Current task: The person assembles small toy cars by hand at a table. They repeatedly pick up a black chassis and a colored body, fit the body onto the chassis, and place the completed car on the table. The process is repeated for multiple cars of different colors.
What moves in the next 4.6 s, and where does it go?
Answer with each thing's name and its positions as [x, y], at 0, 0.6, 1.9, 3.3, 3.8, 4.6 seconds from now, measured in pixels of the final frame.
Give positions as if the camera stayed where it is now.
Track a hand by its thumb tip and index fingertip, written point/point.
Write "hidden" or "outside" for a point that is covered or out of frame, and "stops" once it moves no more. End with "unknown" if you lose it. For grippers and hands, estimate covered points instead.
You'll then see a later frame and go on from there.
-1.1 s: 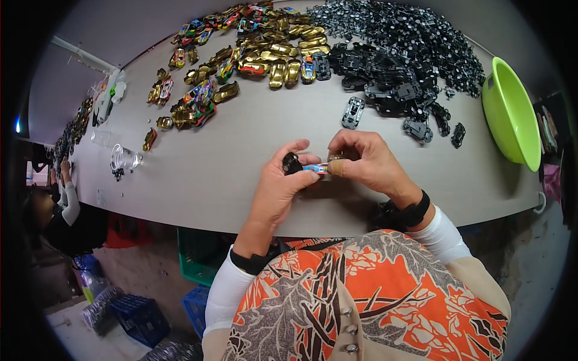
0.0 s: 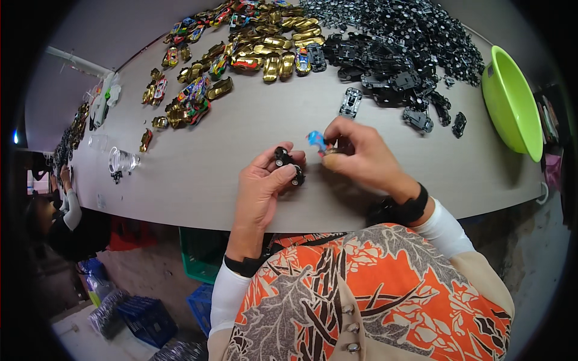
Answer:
black toy car chassis: [289, 166] [296, 154] [312, 162] [311, 180] [303, 172] [308, 179]
blue and red toy car body: [319, 143] [324, 141] [317, 155] [315, 176] [305, 167] [312, 172]
left hand: [293, 166]/[288, 145] [298, 159]/[296, 130] [328, 174]/[317, 134] [323, 188]/[324, 182] [308, 170]/[306, 153] [316, 182]/[320, 172]
right hand: [328, 160]/[328, 147] [325, 165]/[326, 123] [324, 161]/[317, 148] [333, 177]/[328, 177] [335, 177]/[332, 176] [341, 177]/[347, 176]

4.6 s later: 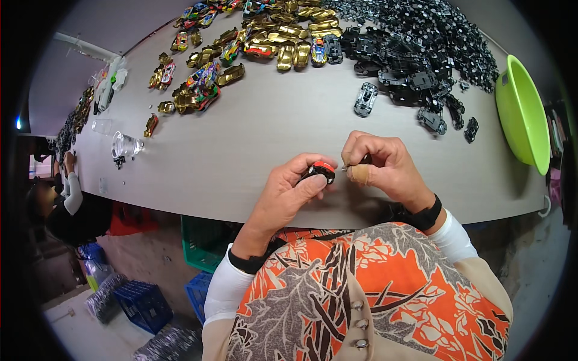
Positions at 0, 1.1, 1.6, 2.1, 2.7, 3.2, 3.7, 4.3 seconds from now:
black toy car chassis: [319, 174] [314, 188] [212, 244] hidden hidden hidden hidden hidden
blue and red toy car body: [323, 167] [316, 185] [215, 240] hidden hidden hidden hidden hidden
black toy car chassis: [366, 99] [366, 99] [365, 101] [337, 131] [337, 131] [337, 131] [338, 137] [325, 137]
gold and yellow toy car body: [302, 56] [302, 56] [302, 56] [302, 56] [330, 90] [377, 102] [356, 128] [364, 127]
gold toy car body: [285, 57] [285, 57] [285, 57] [286, 53] [324, 95] [318, 109] [337, 101] [337, 101]
small metal hand tool: [347, 167] [338, 179] [340, 133] [341, 93] hidden hidden hidden hidden
left hand: [328, 178]/[332, 168] [321, 192]/[320, 187] [218, 246]/[217, 231] [297, 77]/[290, 70] [325, 121]/[325, 115] [338, 146]/[322, 133] [337, 150]/[334, 126] [320, 140]/[322, 118]
right hand: [354, 175]/[359, 173] [331, 186]/[331, 183] [376, 104]/[363, 93] [340, 98]/[333, 88] [337, 102]/[339, 95] [375, 116]/[379, 100] [362, 142]/[358, 122] [364, 139]/[370, 113]

